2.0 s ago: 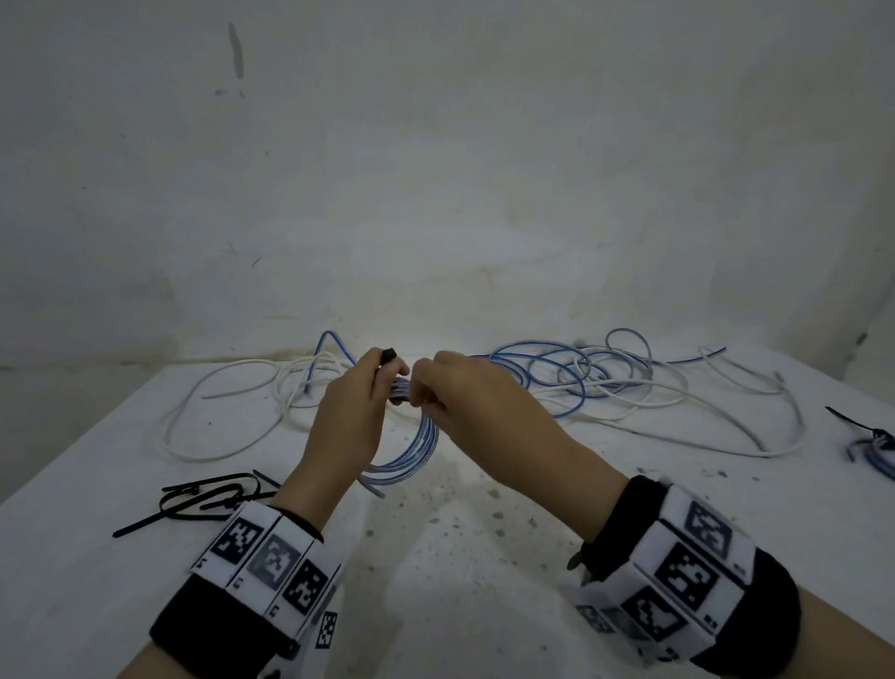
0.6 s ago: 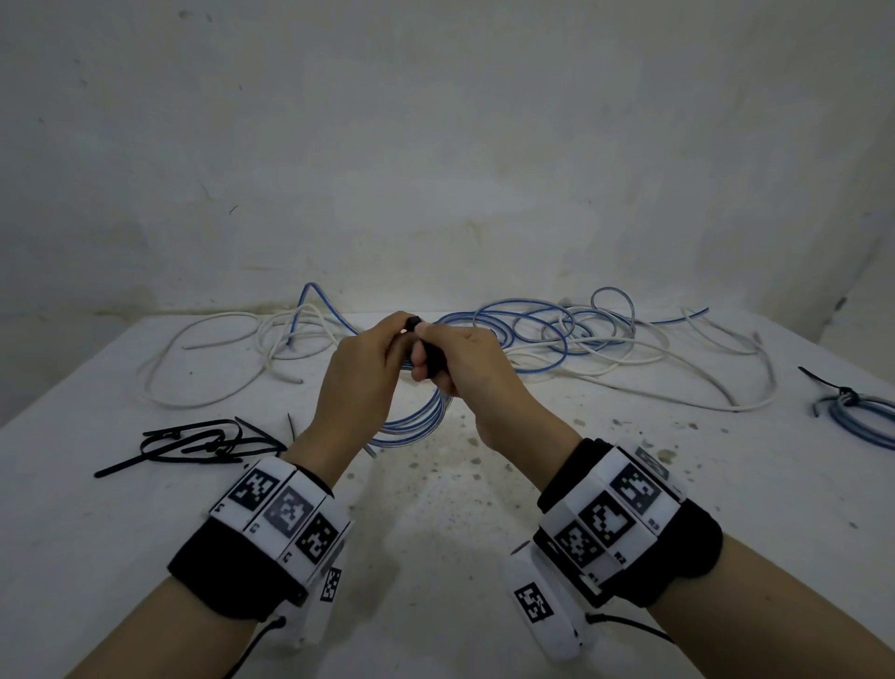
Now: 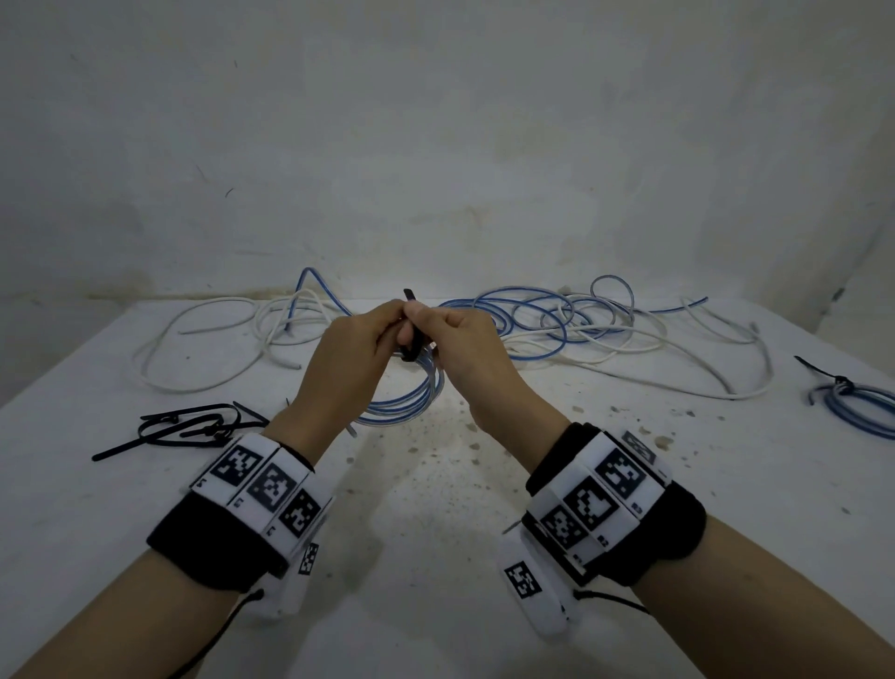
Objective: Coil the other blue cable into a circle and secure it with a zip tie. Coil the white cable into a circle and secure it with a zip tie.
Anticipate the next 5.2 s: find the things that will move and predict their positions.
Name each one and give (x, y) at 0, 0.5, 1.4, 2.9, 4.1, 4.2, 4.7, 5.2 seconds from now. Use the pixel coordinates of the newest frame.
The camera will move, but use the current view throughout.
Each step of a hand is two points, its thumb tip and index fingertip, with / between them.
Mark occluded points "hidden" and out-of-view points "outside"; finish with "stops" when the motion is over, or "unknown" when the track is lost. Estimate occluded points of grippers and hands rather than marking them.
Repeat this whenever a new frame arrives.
coiled blue cable: (406, 389) (423, 402) (486, 405) (708, 346) (869, 376) (891, 342) (833, 406) (846, 419)
black zip tie: (414, 329) (437, 329) (477, 316) (666, 306) (829, 352) (849, 314) (791, 380) (822, 386)
left hand: (412, 315)/(421, 320) (427, 311)/(449, 317) (485, 342)/(449, 318) (659, 399)/(630, 300) (659, 434)/(641, 383) (657, 434)/(638, 387) (651, 436)/(637, 393) (658, 428)/(651, 380)
right hand: (413, 299)/(405, 342) (423, 291)/(431, 309) (457, 257)/(471, 282) (648, 332)/(646, 311) (797, 420)/(816, 350) (804, 393)/(841, 321) (769, 435)/(796, 390) (770, 431)/(838, 403)

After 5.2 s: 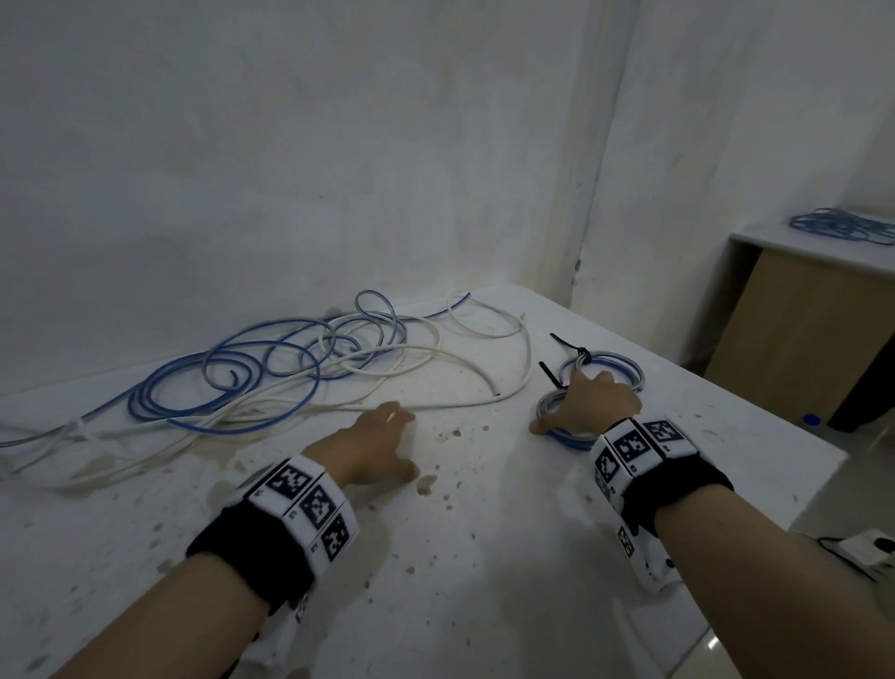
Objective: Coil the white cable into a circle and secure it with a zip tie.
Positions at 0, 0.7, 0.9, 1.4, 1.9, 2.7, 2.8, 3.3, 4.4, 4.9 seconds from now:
black zip tie: (552, 378) (547, 385) (545, 387) (540, 393) stops
white cable: (329, 409) (469, 372) (428, 317) (230, 397) outside (87, 443) outside outside outside (5, 482)
left hand: (420, 468)/(413, 408) (439, 365)/(438, 371) (389, 313)/(389, 321) (62, 477)/(82, 469) outside outside outside outside outside outside
right hand: (528, 429)/(578, 379) (513, 363)/(512, 356) (468, 313)/(455, 331) (322, 310)/(372, 281) (344, 261)/(320, 258) (58, 154)/(65, 180) outside (131, 189)/(86, 193) (39, 111)/(69, 116) outside

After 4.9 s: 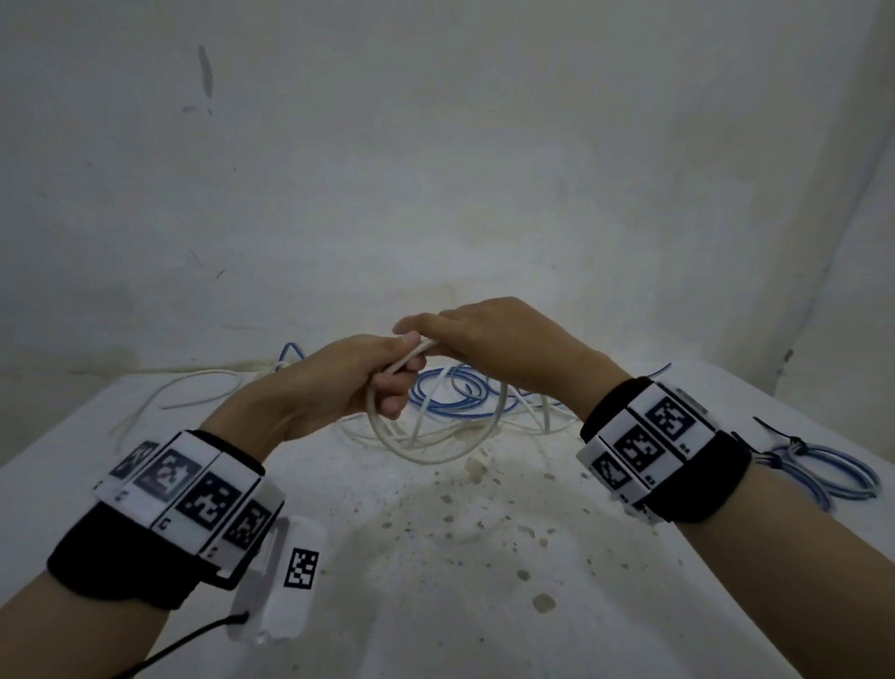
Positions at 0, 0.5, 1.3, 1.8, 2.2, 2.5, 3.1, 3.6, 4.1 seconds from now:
white cable: (436, 406) (413, 366) (427, 339) (455, 373) (339, 178) (292, 324) (435, 405) (278, 282) (397, 428)
left hand: (412, 326)/(415, 362) (394, 288)/(410, 315) (409, 283)/(473, 357) (418, 323)/(416, 382) (249, 121)/(296, 171) (313, 307)/(332, 336) (382, 344)/(391, 400) (248, 242)/(266, 262) (385, 355)/(404, 421)
right hand: (426, 344)/(398, 322) (449, 323)/(456, 348) (397, 428)/(411, 406) (464, 291)/(490, 315) (424, 403)/(430, 422) (396, 464)/(390, 457) (459, 320)/(476, 347) (416, 427)/(424, 429) (393, 374)/(416, 369)

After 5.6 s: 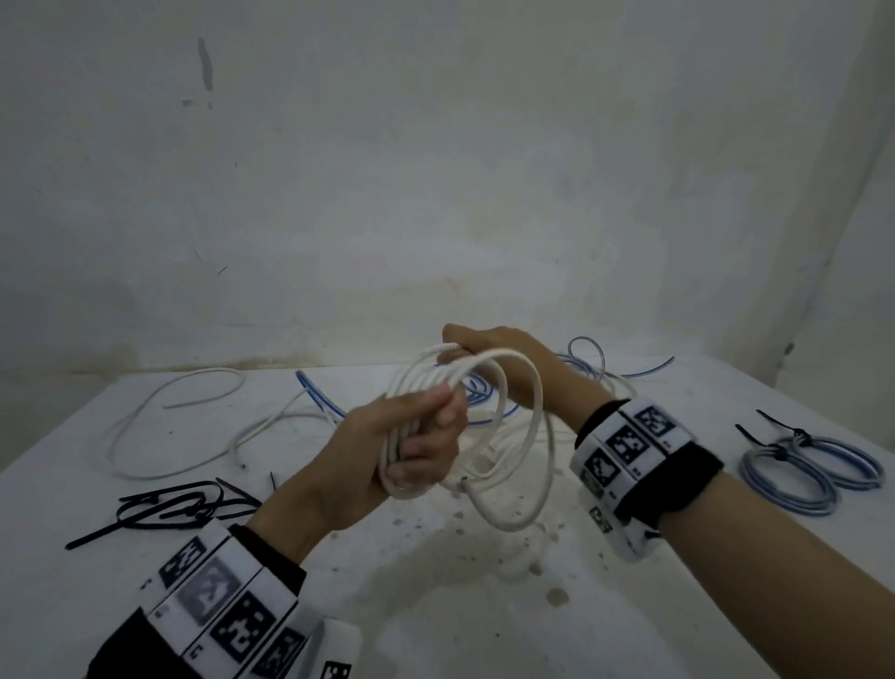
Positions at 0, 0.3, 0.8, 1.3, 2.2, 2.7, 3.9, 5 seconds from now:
white cable: (461, 420) (342, 337) (376, 367) (443, 420) (421, 444) (382, 397) (382, 464) (397, 409)
left hand: (453, 382)/(442, 418) (329, 285)/(346, 303) (419, 376)/(420, 413) (442, 401)/(411, 439) (432, 408)/(426, 422) (313, 346)/(347, 378) (401, 424)/(372, 441) (375, 335)/(382, 373)
right hand: (439, 359)/(451, 371) (462, 452)/(459, 446) (367, 470)/(354, 488) (437, 348)/(416, 362) (433, 401)/(434, 365) (405, 371)/(415, 339) (405, 420)/(384, 347) (410, 355)/(420, 349)

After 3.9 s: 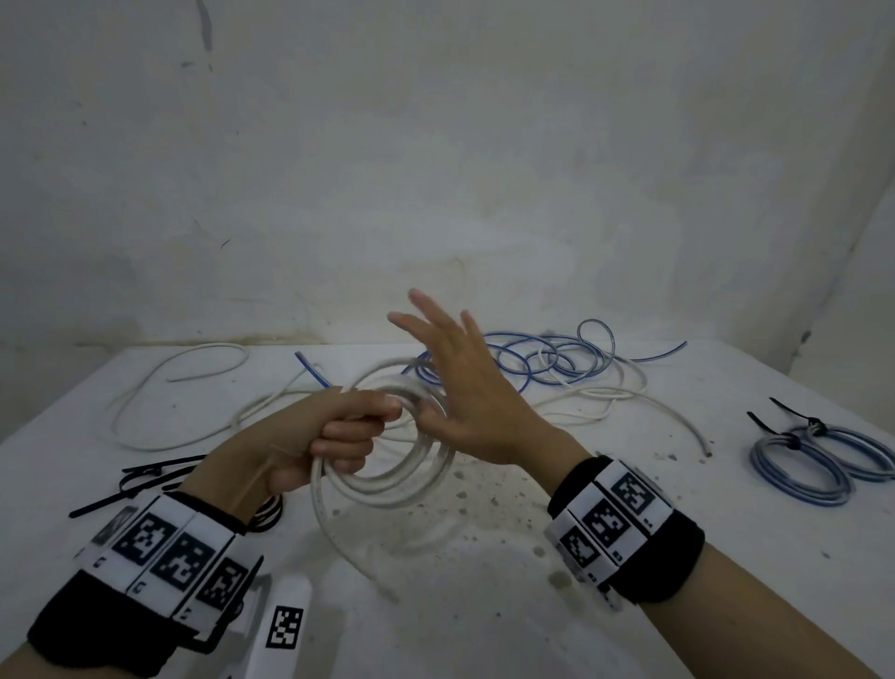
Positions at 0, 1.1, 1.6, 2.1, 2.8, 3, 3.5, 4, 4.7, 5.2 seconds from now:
white cable: (385, 441) (401, 385) (399, 409) (396, 435) (319, 351) (289, 351) (383, 429) (383, 445) (383, 435) (354, 390)
left hand: (405, 401)/(374, 417) (378, 308)/(386, 348) (370, 326)/(387, 371) (373, 339)/(386, 378) (252, 308)/(270, 334) (217, 328)/(233, 345) (317, 303)/(381, 389) (391, 402)/(374, 414) (335, 335)/(355, 393) (326, 328)/(324, 358)
right hand: (409, 397)/(389, 321) (415, 330)/(426, 323) (409, 338)/(425, 344) (400, 366)/(405, 357) (434, 364)/(427, 396) (429, 381)/(426, 417) (423, 359)/(397, 316) (384, 410)/(366, 345) (378, 383)/(383, 375) (359, 355)/(378, 324)

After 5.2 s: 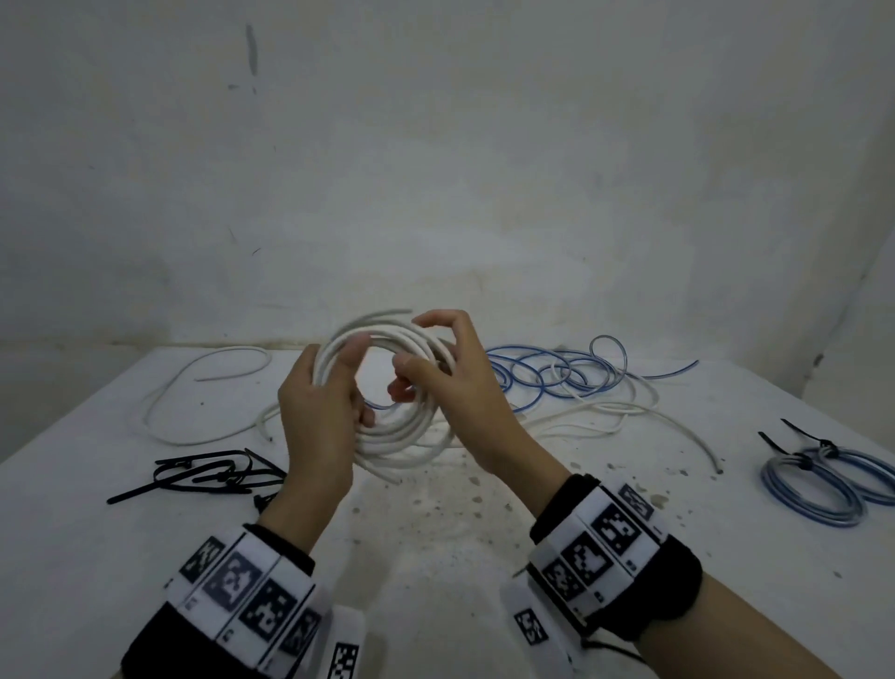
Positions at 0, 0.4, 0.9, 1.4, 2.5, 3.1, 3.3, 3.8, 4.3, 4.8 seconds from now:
white cable: (387, 391) (418, 377) (426, 393) (437, 413) (363, 351) (308, 331) (344, 342) (430, 353) (394, 341) (329, 329)
left hand: (364, 331)/(361, 359) (390, 317)/(404, 347) (370, 320)/(382, 360) (429, 393)/(411, 362) (335, 292)/(327, 320) (285, 273)/(282, 301) (321, 278)/(327, 305) (368, 323)/(411, 332) (335, 293)/(350, 330) (281, 297)/(272, 343)
right hand: (393, 358)/(411, 330) (420, 353)/(433, 368) (439, 363)/(450, 370) (438, 367)/(446, 371) (480, 306)/(472, 306) (484, 392)/(481, 382) (388, 451)/(405, 427) (334, 377)/(339, 353) (359, 404)/(389, 383) (409, 447)/(434, 451)

